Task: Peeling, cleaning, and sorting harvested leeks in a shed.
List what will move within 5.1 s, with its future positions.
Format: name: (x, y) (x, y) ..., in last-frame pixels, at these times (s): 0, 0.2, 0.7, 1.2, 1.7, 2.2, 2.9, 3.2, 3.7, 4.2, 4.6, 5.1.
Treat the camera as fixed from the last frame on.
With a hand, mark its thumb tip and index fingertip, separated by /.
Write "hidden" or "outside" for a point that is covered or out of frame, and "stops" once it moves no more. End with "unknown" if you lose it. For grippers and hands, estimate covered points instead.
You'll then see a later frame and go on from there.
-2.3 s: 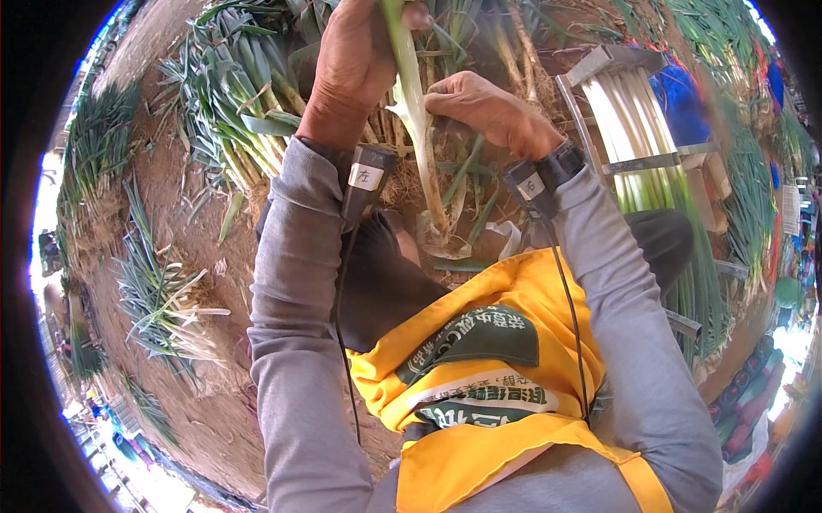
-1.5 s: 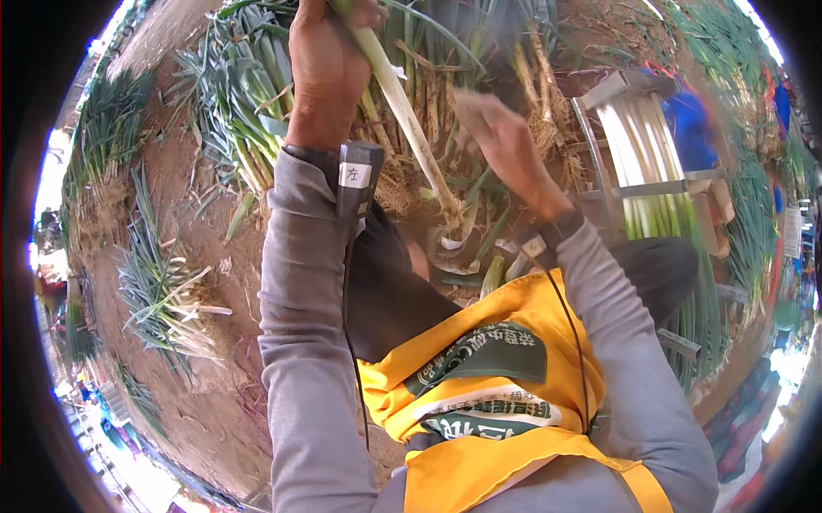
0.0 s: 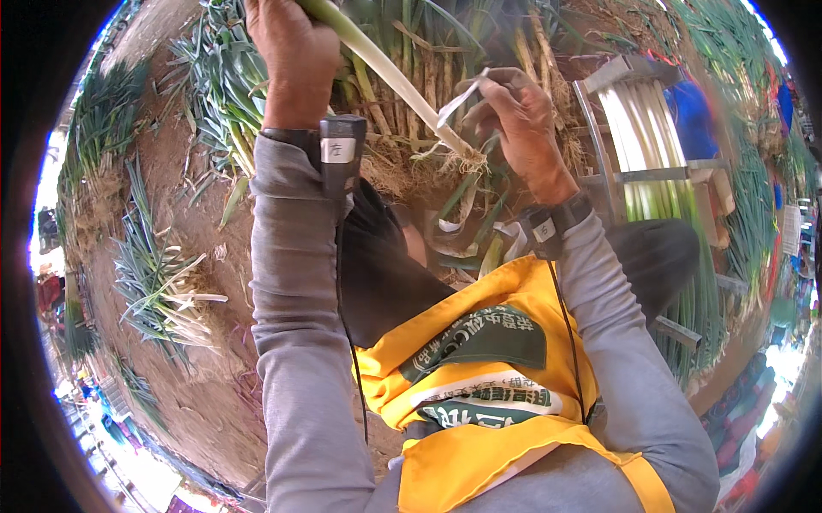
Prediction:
leek with white stalk and green leaves: (362, 46) (332, 60) (316, 56) (318, 51) (304, 60) (311, 50) (316, 54) (312, 57) (307, 63) (323, 59) (308, 67) (323, 64)
left hand: outside outside (232, 8)/(242, 8) (246, 39)/(238, 29) (200, 43)/(217, 32) (221, 20)/(212, 27) (225, 19)/(238, 19) (218, 24)/(236, 23) (185, 32)/(223, 13) (200, 18)/(236, 3) (193, 22)/outside (217, 7)/(239, 10)
right hand: (484, 87)/(477, 84) (470, 137)/(469, 135) (454, 150)/(459, 120) (477, 107)/(447, 110) (476, 180)/(479, 147) (454, 127)/(458, 112) (456, 142)/(453, 134) (469, 129)/(463, 130) (494, 128)/(494, 113) (456, 157)/(453, 145) (493, 147)/(490, 140) (444, 171)/(438, 166)

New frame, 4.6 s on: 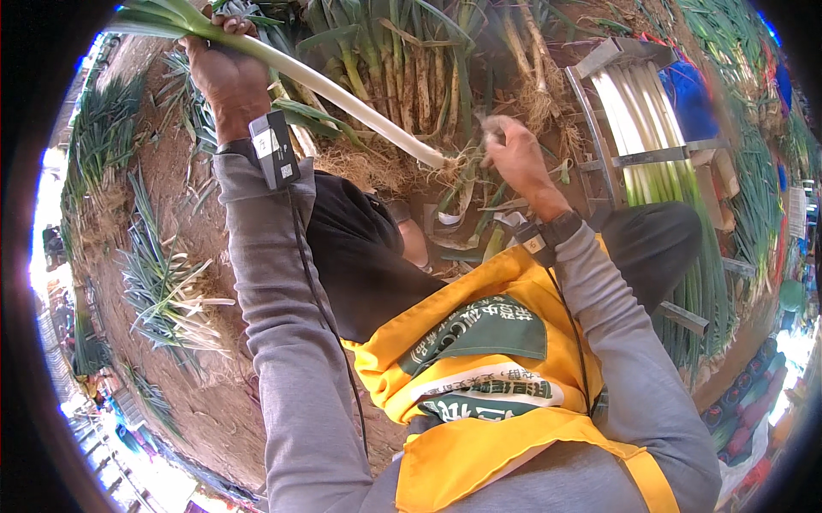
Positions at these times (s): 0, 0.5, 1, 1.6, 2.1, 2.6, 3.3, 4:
leek with white stalk and green leaves: (295, 71) (308, 67) (298, 74) (301, 59) (509, 31) hidden (678, 164) hidden
left hand: (182, 38)/(213, 12) (204, 21)/(225, 22) (198, 29)/(218, 28) (198, 48)/(219, 37) (427, 14)/(441, 17) (406, 15)/(425, 18) (425, 20)/(436, 25) (345, 9)/(366, 6)
right hand: (485, 136)/(481, 129) (434, 163)/(429, 158) (431, 161)/(424, 167) (455, 209)/(452, 197) (481, 17)/(465, 6) unknown

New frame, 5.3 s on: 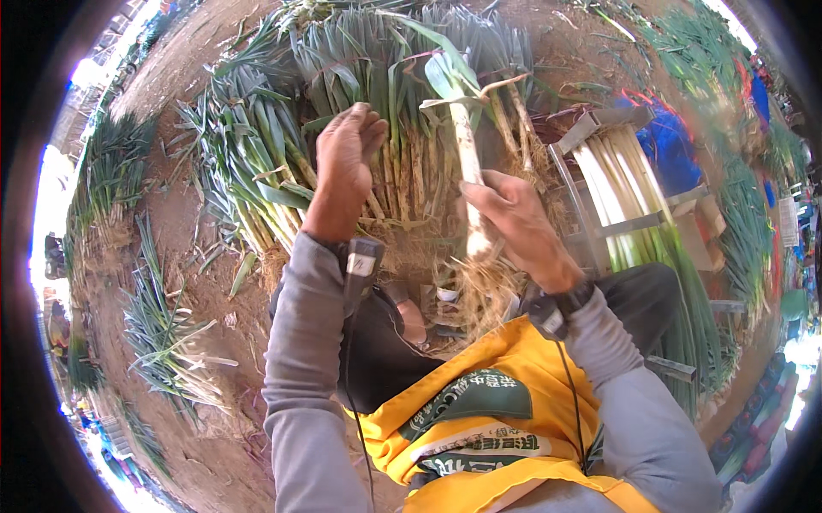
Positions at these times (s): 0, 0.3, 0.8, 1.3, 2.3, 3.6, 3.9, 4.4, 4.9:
leek with white stalk and green leaves: (465, 139) (499, 155) (438, 147) (417, 156) (402, 123) (334, 149) (340, 152) (352, 153) (357, 156)
long green outer leek leaf: hidden hidden hidden hidden hidden (443, 162) (426, 194) (393, 263) (393, 263)
left hand: (359, 105)/(367, 106) (440, 86)/(458, 99) (413, 72)/(424, 71) (383, 72)/(399, 66) (388, 97)/(381, 66) (296, 83)/(276, 69) (291, 81)/(275, 69) (290, 81)/(281, 68) (268, 92)/(286, 82)
right hand: (469, 187)/(466, 205) (556, 282)/(530, 255) (468, 193)/(465, 172) (455, 179)/(451, 165) (431, 140)/(429, 109) (469, 239)/(469, 227) (478, 268)/(479, 260) (402, 199)/(396, 193) (412, 195)/(417, 192)

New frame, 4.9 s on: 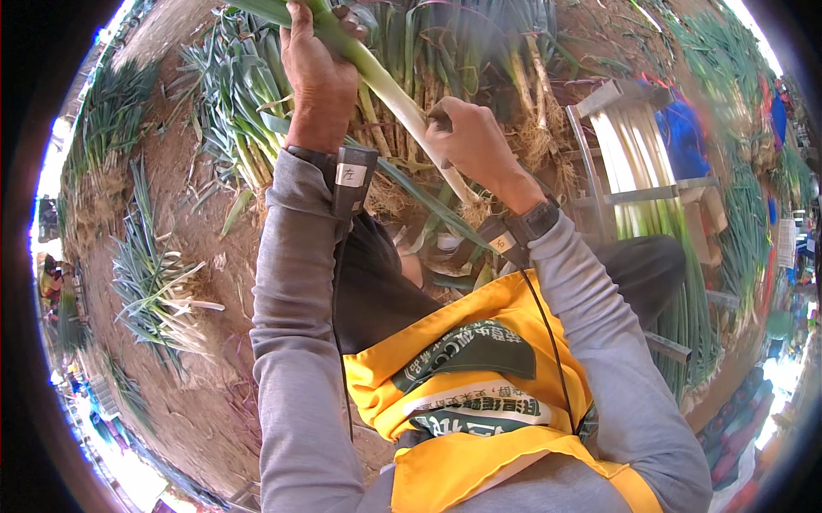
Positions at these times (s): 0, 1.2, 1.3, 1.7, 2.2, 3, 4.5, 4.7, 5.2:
leek with white stalk and green leaves: (379, 80) (366, 87) (370, 84) (378, 84) (339, 83) (328, 73) (363, 70) (351, 55) (422, 39)
left hand: (294, 7)/(313, 1) outside outside outside (241, 1)/outside (244, 41)/(232, 35) (279, 5)/(269, 0) (263, 3)/outside (368, 22)/(379, 18)
right hand: (431, 126)/(436, 125) (484, 205)/(489, 203) (494, 219)/(498, 214) (449, 142)/(448, 134) (492, 241)/(496, 235) (537, 179)/(526, 186) (439, 129)/(440, 118) (479, 235)/(478, 231) (484, 56)/(462, 62)

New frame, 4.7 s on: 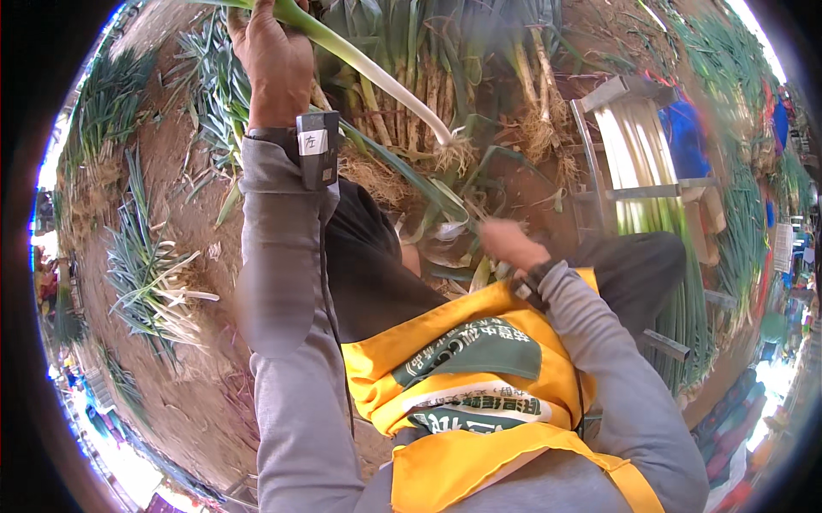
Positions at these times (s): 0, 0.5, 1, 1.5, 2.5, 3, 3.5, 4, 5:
leek with white stalk and green leaves: (344, 51) (417, 35) (754, 109) (691, 199) (660, 217) (673, 210) hidden hidden hidden
leek with white stalk and green leaves: hidden hidden hidden hidden hidden hidden hidden (427, 96) (502, 71)
left hand: outside (362, 17)/(373, 13) (462, 55)/(469, 55) (455, 53)/(463, 56) (512, 87)/(514, 95) (498, 46)/(505, 54) (384, 23)/(404, 24) (322, 34)/(343, 29) (432, 23)/(458, 43)
right hand: (474, 231)/(473, 227) (481, 53)/(458, 58) (744, 81)/(729, 79) (692, 219)/(700, 213) (627, 224)/(636, 225) (637, 228)/(642, 226) (559, 93)/(560, 93) (415, 133)/(434, 136) (582, 202)/(558, 178)

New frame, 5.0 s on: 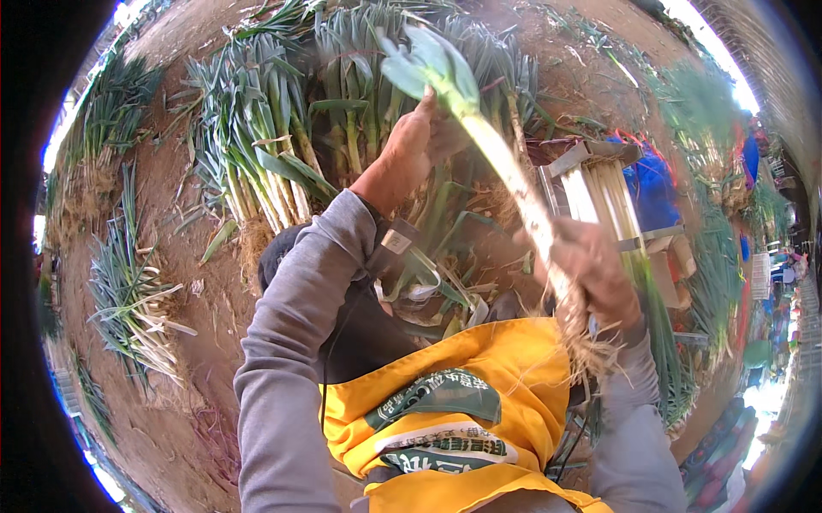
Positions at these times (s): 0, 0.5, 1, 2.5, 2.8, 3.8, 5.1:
leek with white stalk and green leaves: (485, 139) (441, 156) (424, 137) (432, 140) (424, 152) (416, 141) (382, 132)
green outer leek leaf: hidden (445, 51) (470, 28) hidden hidden hidden hidden
green outer leek leaf: hidden hidden hidden (450, 28) (457, 53) hidden hidden
left hand: (430, 89)/(451, 108) (417, 70)/(428, 65) (401, 67)/(418, 67) (426, 84)/(441, 80) (409, 83)/(408, 80) (408, 85)/(403, 71) (364, 48)/(371, 41)
right hand: (547, 256)/(528, 236) (453, 163)/(459, 140) (425, 133)/(426, 114) (440, 122)/(437, 110) (434, 128)/(429, 119) (416, 151)/(426, 133) (447, 179)/(442, 182)

